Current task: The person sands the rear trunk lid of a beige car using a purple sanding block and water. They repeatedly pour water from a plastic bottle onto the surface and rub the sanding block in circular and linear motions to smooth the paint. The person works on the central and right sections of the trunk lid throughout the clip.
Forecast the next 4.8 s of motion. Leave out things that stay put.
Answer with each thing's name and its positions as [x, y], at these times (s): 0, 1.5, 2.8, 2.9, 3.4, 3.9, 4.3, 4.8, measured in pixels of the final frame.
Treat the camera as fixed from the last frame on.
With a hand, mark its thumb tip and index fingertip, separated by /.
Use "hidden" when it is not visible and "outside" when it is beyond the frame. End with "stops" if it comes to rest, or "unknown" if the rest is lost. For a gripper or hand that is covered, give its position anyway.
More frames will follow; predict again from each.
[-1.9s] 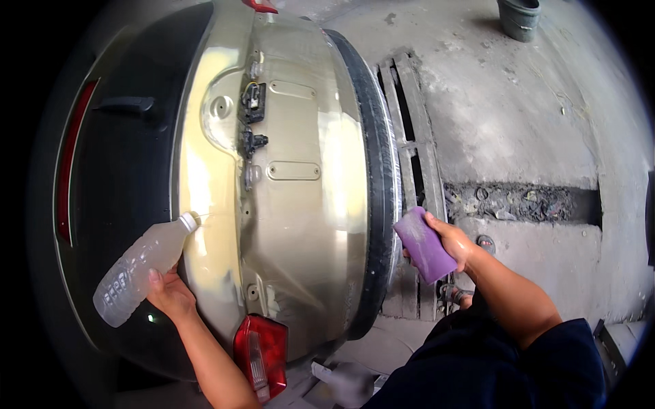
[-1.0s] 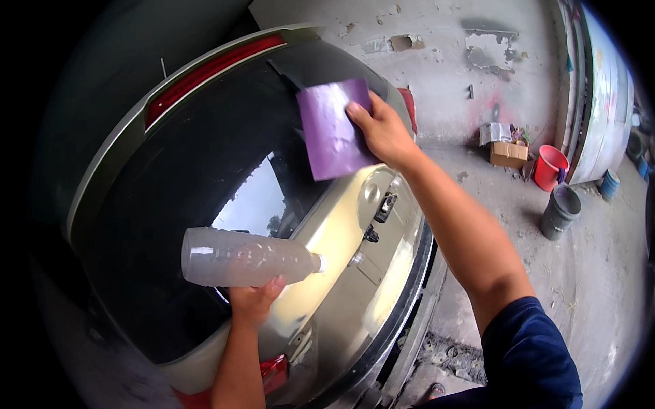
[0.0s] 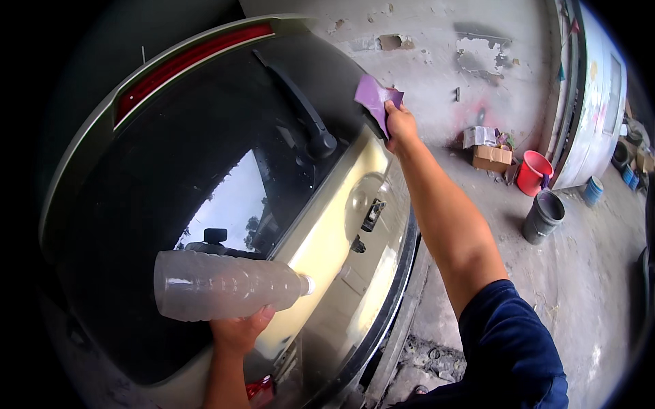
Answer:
clear plastic water bottle: [229, 286] [200, 265] [203, 245] [204, 244] [208, 260] [233, 277] [236, 279] [240, 273]
purple sandpaper: [377, 102] [395, 350] [342, 390] [345, 389] [372, 374] [313, 364] [283, 377] [281, 366]
left hand: [270, 306]/[244, 271] [188, 282]/[192, 254] unknown
right hand: [385, 101]/[379, 101] [407, 345]/[405, 342] [350, 382]/[343, 379] [355, 380]/[348, 377] [377, 372]/[375, 360] [312, 383]/[301, 342] [281, 384]/[282, 343] [277, 379]/[281, 340]

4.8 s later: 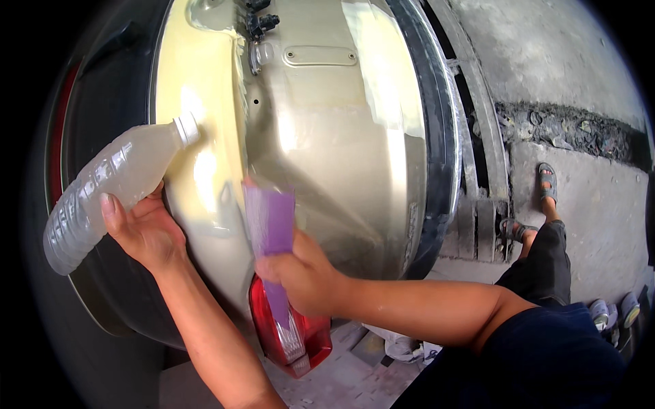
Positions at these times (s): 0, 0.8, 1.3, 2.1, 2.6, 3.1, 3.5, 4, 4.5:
clear plastic water bottle: [115, 187] [125, 271] [130, 270] [129, 268] [130, 271] [128, 268] [129, 267] [136, 267] [139, 267]
purple sandpaper: [270, 237] [262, 222] [271, 264] [257, 232] [264, 251] [245, 177] [251, 186] [241, 169] [233, 119]
left hand: [102, 199]/[115, 160] [126, 292]/[118, 248] [128, 288]/[121, 244] [129, 286]/[127, 241] [130, 288]/[123, 243] [130, 284]/[123, 241] [134, 284]/[127, 242] [147, 281]/[139, 237] [151, 285]/[142, 242]
right hand: [263, 264]/[254, 201] [257, 254]/[242, 195] [257, 284]/[251, 213] [219, 263]/[238, 198] [253, 262]/[253, 188] [244, 244]/[244, 176] [240, 201]/[225, 168] [233, 205]/[232, 147] [218, 161]/[232, 103]

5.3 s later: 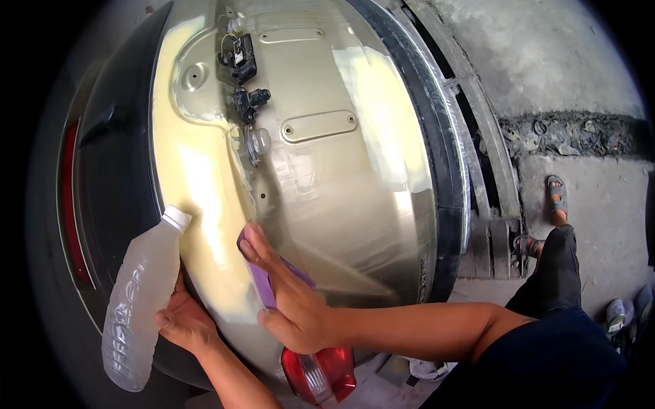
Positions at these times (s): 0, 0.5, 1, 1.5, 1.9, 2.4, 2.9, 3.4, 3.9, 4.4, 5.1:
purple sandpaper: [266, 274] [220, 193] [232, 230] [216, 201] [237, 209] [228, 182] [255, 261] [240, 228] [262, 251] [249, 223] [271, 256]
right hand: [257, 291]/[246, 225] [228, 242]/[227, 168] [231, 256]/[227, 183] [214, 240]/[225, 170] [215, 252]/[223, 183] [208, 228]/[215, 160] [246, 281]/[249, 215] [234, 263]/[247, 195] [251, 285]/[254, 216] [255, 268]/[252, 200] [271, 278]/[252, 212]

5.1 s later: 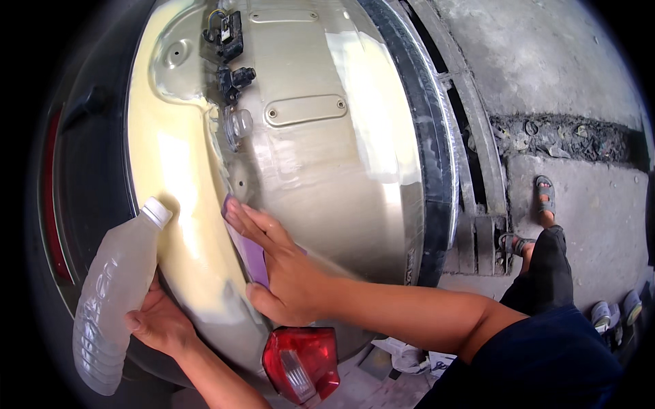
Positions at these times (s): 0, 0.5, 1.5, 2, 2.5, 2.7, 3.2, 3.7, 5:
purple sandpaper: [250, 251] [237, 213] [238, 243] [236, 271] [223, 211] [249, 273] [223, 202] [256, 299] [243, 233]
right hand: [250, 275]/[230, 202] [240, 258]/[222, 181] [238, 275]/[233, 206] [246, 298]/[230, 221] [223, 260]/[227, 185] [232, 289]/[230, 214] [220, 253]/[223, 187] [246, 313]/[239, 244] [231, 251]/[219, 172]

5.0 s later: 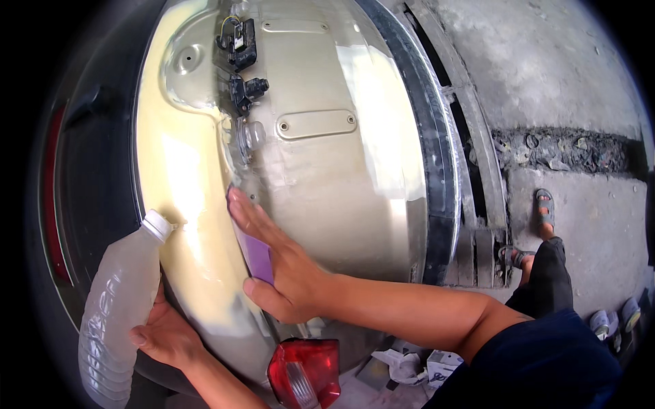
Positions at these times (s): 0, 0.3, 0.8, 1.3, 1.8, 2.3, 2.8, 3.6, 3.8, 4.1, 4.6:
purple sandpaper: [254, 247] [233, 205] [233, 151] [243, 210] [224, 149] [219, 206] [206, 200] [217, 181] [230, 218] [219, 210] [211, 139]
left hand: [122, 328]/[119, 269] [126, 331]/[119, 274] [135, 331]/[124, 280] [139, 334]/[128, 284] stops
right hand: [241, 265]/[231, 185] [218, 232]/[220, 154] [221, 205]/[213, 198] [226, 236]/[216, 163] [227, 239]/[222, 156] [214, 231]/[216, 149] [202, 240]/[210, 158] [202, 251]/[200, 163] [206, 264]/[207, 181] [197, 231]/[213, 152] [195, 195]/[215, 126]

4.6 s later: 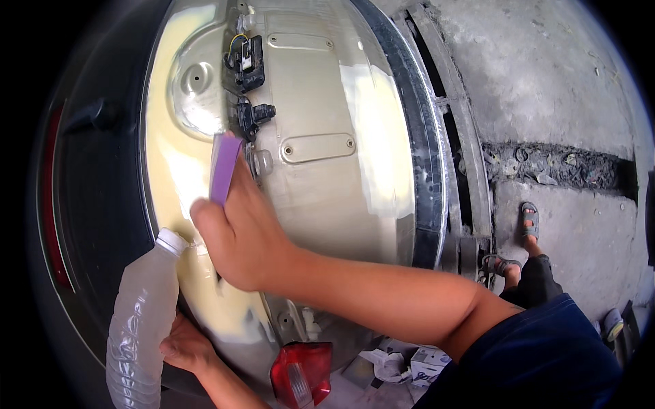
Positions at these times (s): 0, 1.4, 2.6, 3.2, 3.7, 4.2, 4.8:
purple sandpaper: [224, 174] [237, 220] [248, 210] [248, 194] [239, 231] [247, 243] [242, 233]
left hand: [159, 346]/[142, 300] [165, 345]/[145, 300] [161, 349]/[144, 305] [161, 342]/[144, 298] [162, 344]/[140, 300] [156, 343]/[141, 297] [150, 335]/[136, 288]
right hand: [212, 227]/[226, 159] [220, 240]/[236, 181] [222, 226]/[216, 214] [226, 217]/[219, 198] [233, 265]/[230, 193] [242, 288]/[244, 218] [237, 286]/[241, 220]

